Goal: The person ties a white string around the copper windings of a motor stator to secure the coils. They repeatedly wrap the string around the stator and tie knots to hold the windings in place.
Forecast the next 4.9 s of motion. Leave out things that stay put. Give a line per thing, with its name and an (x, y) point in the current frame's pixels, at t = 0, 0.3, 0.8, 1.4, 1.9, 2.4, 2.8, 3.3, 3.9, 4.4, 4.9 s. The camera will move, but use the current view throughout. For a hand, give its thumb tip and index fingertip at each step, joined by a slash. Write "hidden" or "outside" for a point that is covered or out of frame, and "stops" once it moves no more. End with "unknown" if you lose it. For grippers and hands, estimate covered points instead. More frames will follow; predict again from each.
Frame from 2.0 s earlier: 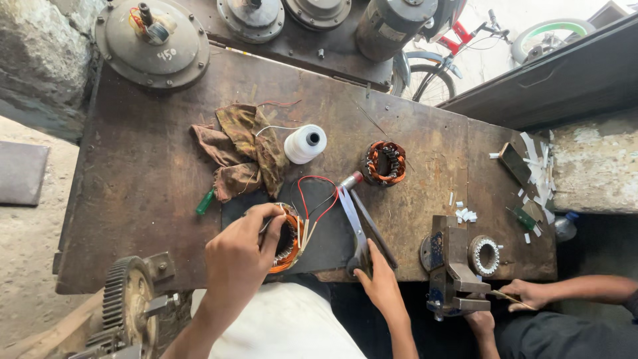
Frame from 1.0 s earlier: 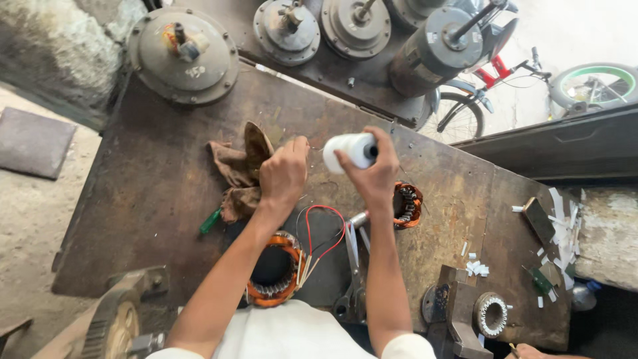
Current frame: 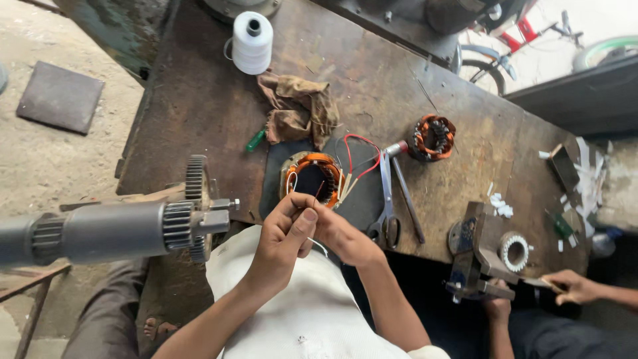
piece of white string: (292, 185) (328, 261) (330, 352) outside outside (169, 344) outside outside outside (222, 356) (238, 354)
thin red wire loop needle: (319, 189) (333, 239) (299, 303) (210, 339) (178, 350) (175, 329) (197, 325) hidden hidden hidden hidden
left hand: (309, 211)/(318, 212) (324, 229)/(333, 229) (291, 337)/(292, 322) outside/(221, 357) outside outside outside outside outside outside outside/(224, 345)
right hand: (344, 234)/(296, 209) (330, 273)/(330, 265) (349, 315)/(348, 312) (268, 333)/(254, 325) outside/(197, 358) (199, 332)/(199, 327) outside/(182, 353) outside (224, 354)/(224, 351) (242, 342)/(243, 339) (259, 338)/(261, 331)

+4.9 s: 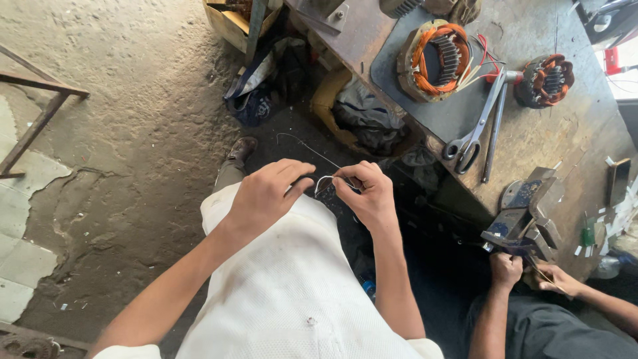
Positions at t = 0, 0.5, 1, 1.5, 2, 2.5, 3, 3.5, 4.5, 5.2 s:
piece of white string: (324, 178) (320, 171) (325, 162) (316, 178) (334, 179) (402, 226) (374, 205) (385, 196) (446, 136) (470, 108)
thin red wire loop needle: hidden hidden (290, 137) (301, 141) (349, 179) (395, 217) (393, 206) (391, 194) hidden (470, 106)
left hand: (309, 186)/(308, 169) (314, 177)/(313, 176) (317, 178)/(322, 163) (307, 182)/(308, 175) (334, 197)/(336, 175) (300, 115)/(302, 110) (356, 202)/(366, 198) (358, 167)/(359, 167) (456, 119)/(451, 122) (475, 105)/(479, 93)
right hand: (334, 183)/(337, 178) (320, 175)/(323, 169) (328, 179)/(331, 171) (321, 182)/(327, 173) (341, 190)/(340, 180) (433, 235)/(434, 234) (379, 209)/(380, 204) (416, 217)/(414, 212) (446, 151)/(441, 145) (459, 121)/(473, 109)

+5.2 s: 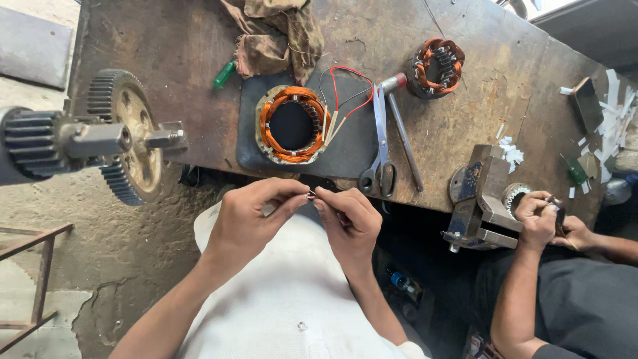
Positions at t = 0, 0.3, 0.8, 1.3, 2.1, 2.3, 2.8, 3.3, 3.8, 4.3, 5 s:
piece of white string: (311, 195) (315, 193) (319, 206) (332, 197) (310, 210) (319, 206) (335, 205) (350, 206) (347, 218) (352, 225) (343, 207)
thin red wire loop needle: (310, 193) (312, 195) (311, 193) (311, 192) (299, 187) (296, 186) (327, 218) (340, 210) (362, 210) (365, 222) (336, 212)
left hand: (305, 202)/(306, 186) (306, 200)/(301, 192) (312, 206)/(312, 191) (300, 181)/(300, 174) (308, 194)/(306, 181) (278, 158)/(275, 152) (295, 250)/(297, 236) (338, 218)/(335, 206) (337, 215)/(338, 221) (345, 222)/(342, 220) (323, 213)/(320, 209)
right hand: (315, 202)/(320, 189) (316, 203)/(324, 196) (322, 204)/(332, 198) (318, 208)/(327, 201) (305, 218)/(307, 194) (311, 218)/(318, 196) (342, 216)/(347, 209) (345, 214)/(351, 202) (348, 216)/(357, 210) (351, 230)/(357, 221) (350, 232)/(366, 211)

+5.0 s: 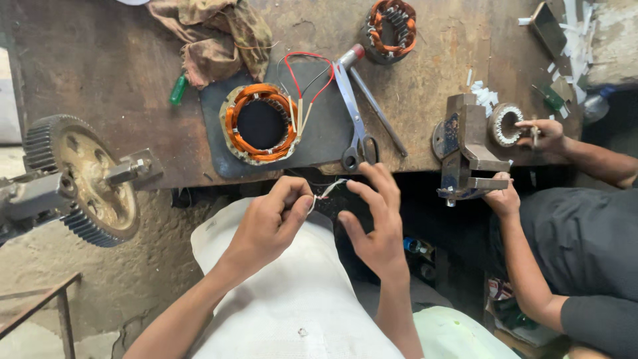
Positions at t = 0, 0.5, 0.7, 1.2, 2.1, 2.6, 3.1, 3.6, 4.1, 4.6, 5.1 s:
piece of white string: (327, 190) (310, 219) (318, 205) (302, 193) (312, 221) (310, 229) (293, 226) (284, 189) (272, 135) (290, 213) (293, 220)
thin red wire loop needle: (321, 197) (305, 205) (303, 200) (297, 206) (287, 216) (286, 217) (276, 212) (278, 179) (281, 128) hidden hidden
copper-wound stator with lead wires: (260, 123) (260, 123) (260, 123) (260, 123) (263, 133) (263, 136) (264, 141) (261, 121) (263, 133) stops
left hand: (308, 202)/(305, 198) (228, 199)/(219, 204) (260, 201)/(244, 178) (280, 207)/(275, 196) (252, 190)/(261, 159) (243, 198)/(258, 165) (241, 201)/(258, 170) (271, 176)/(273, 159) (261, 163)/(260, 133) (310, 304)/(325, 299) (288, 190)/(303, 179)
right hand: (339, 212)/(349, 189) (333, 218)/(335, 212) (340, 215)/(342, 209) (303, 221)/(297, 201) (297, 215)/(293, 217) (294, 223)/(290, 223) (277, 219)/(283, 208) (280, 209)/(300, 175) (311, 118)/(306, 109) (316, 219)/(318, 215) (311, 270)/(304, 273)

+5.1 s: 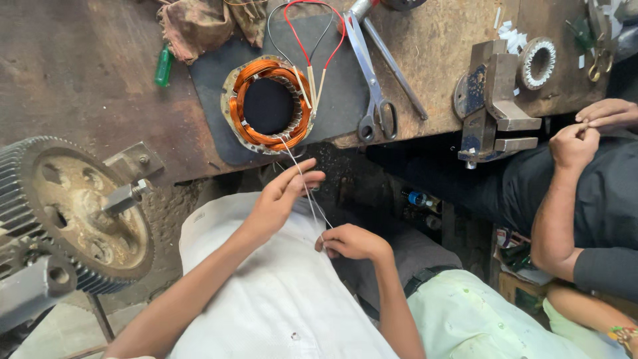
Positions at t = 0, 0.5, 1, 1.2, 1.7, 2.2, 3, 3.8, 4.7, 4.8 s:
piece of white string: (309, 197) (302, 165) (319, 193) (314, 173) (266, 179) (268, 183) (320, 148) (283, 154) (287, 135) (287, 139)
left hand: (304, 171)/(319, 157) (286, 192)/(281, 172) (293, 141)/(285, 145) (288, 183)/(283, 178) (261, 224)/(259, 213) (270, 220)/(258, 213) (288, 149)/(293, 135) (282, 174)/(279, 163) (286, 143)/(283, 135) (286, 144)/(281, 136)
right hand: (330, 243)/(323, 247) (310, 178)/(302, 185) (351, 230)/(348, 232) (345, 209)/(342, 203) (294, 145)/(300, 140) (292, 159)/(280, 155) (337, 166)/(345, 148) (288, 154)/(282, 152) (295, 149)/(299, 141) (297, 153)/(299, 143)

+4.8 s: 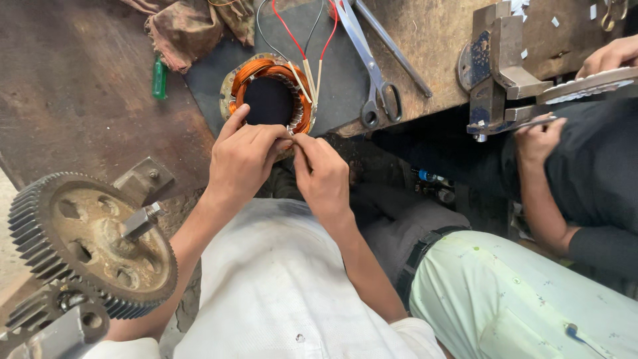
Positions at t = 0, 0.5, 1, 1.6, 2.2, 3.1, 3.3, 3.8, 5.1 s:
piece of white string: (290, 135) (292, 143) (302, 142) (296, 154) (295, 145) (318, 151) (321, 144) (313, 153) (307, 150)
left hand: (290, 140)/(284, 132) (274, 148)/(283, 137) (281, 135)/(281, 131) (278, 137)/(281, 129) (288, 169)/(298, 154) (300, 160)/(302, 141) (296, 158)/(300, 143) (296, 157)/(300, 141) (293, 160)/(295, 143)
right hand: (302, 147)/(302, 137) (293, 155)/(291, 154) (341, 156)/(317, 170) (324, 155)/(307, 162) (300, 147)/(289, 140) (311, 151)/(306, 149) (310, 144)/(309, 141) (299, 159)/(301, 150) (302, 157)/(300, 158)

